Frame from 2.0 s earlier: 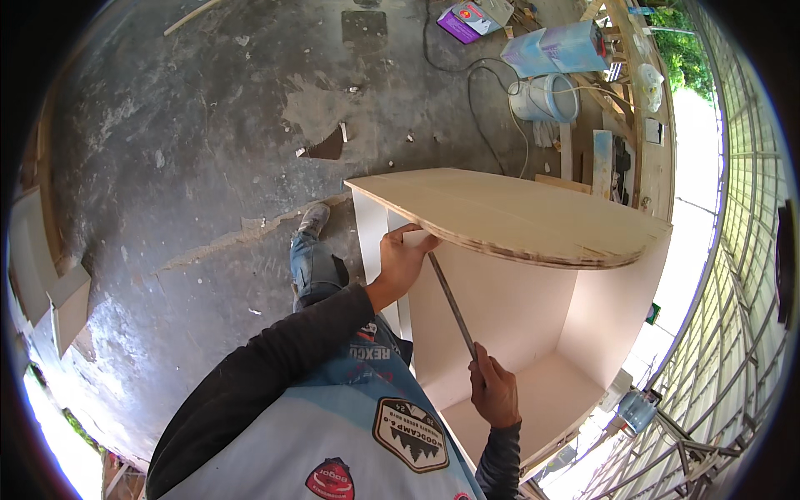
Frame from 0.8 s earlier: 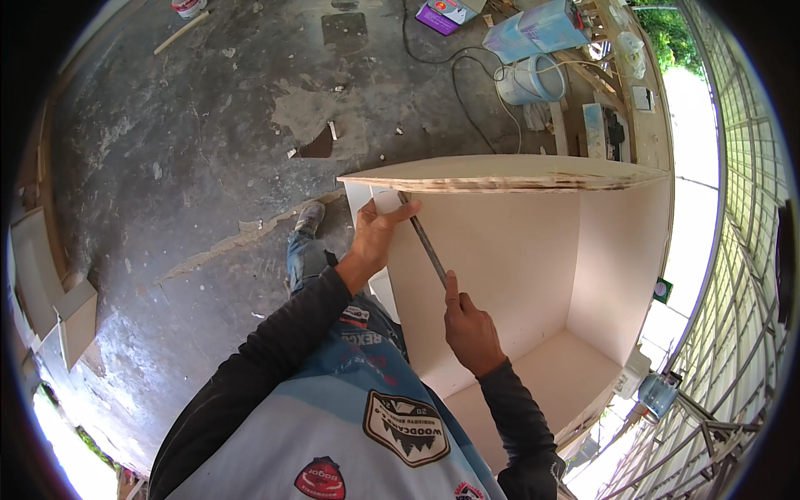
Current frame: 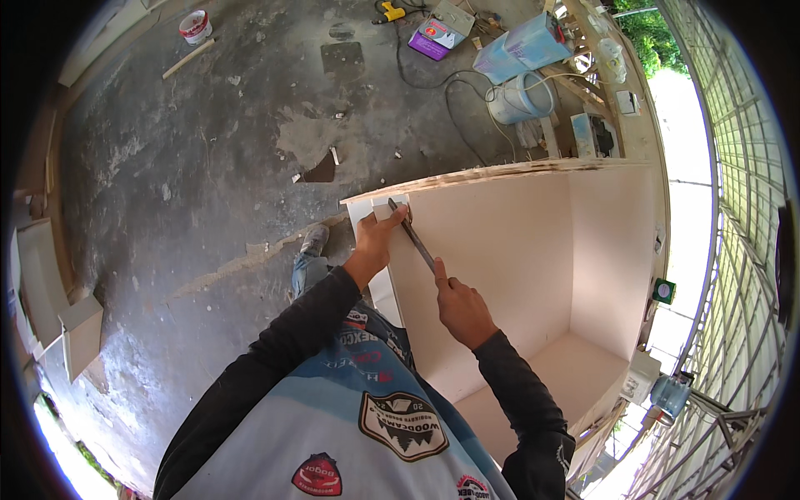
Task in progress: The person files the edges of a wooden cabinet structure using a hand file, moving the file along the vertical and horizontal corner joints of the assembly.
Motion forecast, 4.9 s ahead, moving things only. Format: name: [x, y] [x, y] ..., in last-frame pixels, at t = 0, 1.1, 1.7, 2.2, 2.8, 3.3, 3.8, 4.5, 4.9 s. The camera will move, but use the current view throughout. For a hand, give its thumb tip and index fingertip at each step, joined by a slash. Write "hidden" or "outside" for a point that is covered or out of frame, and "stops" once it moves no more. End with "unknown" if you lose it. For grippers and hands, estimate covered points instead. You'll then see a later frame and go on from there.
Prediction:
metal hand file with green handle: [429, 259] [459, 278] [452, 271] [428, 266] [421, 264] [444, 297] [437, 313] [442, 319] [445, 327]
short white laminate offcut: [385, 212] [245, 242] stops
long laminate strip with brown back: hidden [401, 278] [405, 274] [403, 268] [404, 273] [414, 291] [416, 308] [419, 318] [420, 321]
left hand: [402, 206]/[403, 211] [318, 240]/[316, 233] [400, 220]/[405, 218] [394, 216]/[394, 220] [390, 218]/[391, 222] [405, 241]/[408, 244] [410, 256]/[415, 259] [419, 259]/[421, 260] [415, 274]/[416, 270]
right hand: [442, 295]/[441, 260] [470, 305]/[470, 268] [475, 313]/[464, 271] [450, 308]/[437, 268] [440, 305]/[430, 268] [461, 342]/[451, 304] [452, 352]/[445, 318] [450, 359]/[448, 323] [456, 372]/[452, 337]

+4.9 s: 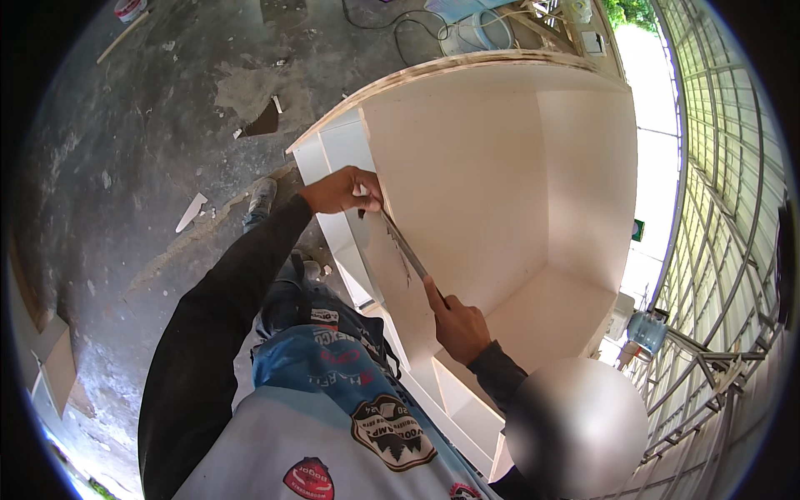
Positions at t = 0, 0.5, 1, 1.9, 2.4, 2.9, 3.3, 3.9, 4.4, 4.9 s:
metal hand file with green handle: [416, 265] [400, 274] [401, 278] [409, 299] [414, 299] [476, 323] [476, 325] [467, 205] [455, 159] [432, 143]
long laminate strip with brown back: [389, 260] [381, 280] [380, 283] [383, 298] [383, 293] [360, 291] [301, 252] [224, 196] stops
left hand: [375, 208]/[376, 204] [364, 227]/[360, 223] [366, 230]/[361, 227] [375, 258]/[372, 256] [363, 254]/[365, 236] [353, 304]/[364, 295] [273, 248]/[268, 238] [375, 238]/[357, 201] [415, 216]/[378, 178] [408, 201]/[369, 178]
right hand: [436, 315]/[426, 276] [426, 323]/[413, 288] [421, 322]/[410, 285] [432, 343]/[419, 310] [442, 337]/[424, 302] [492, 357]/[493, 332] [492, 353]/[497, 327] [486, 212]/[455, 185] [466, 172]/[437, 158] [437, 155]/[419, 147]

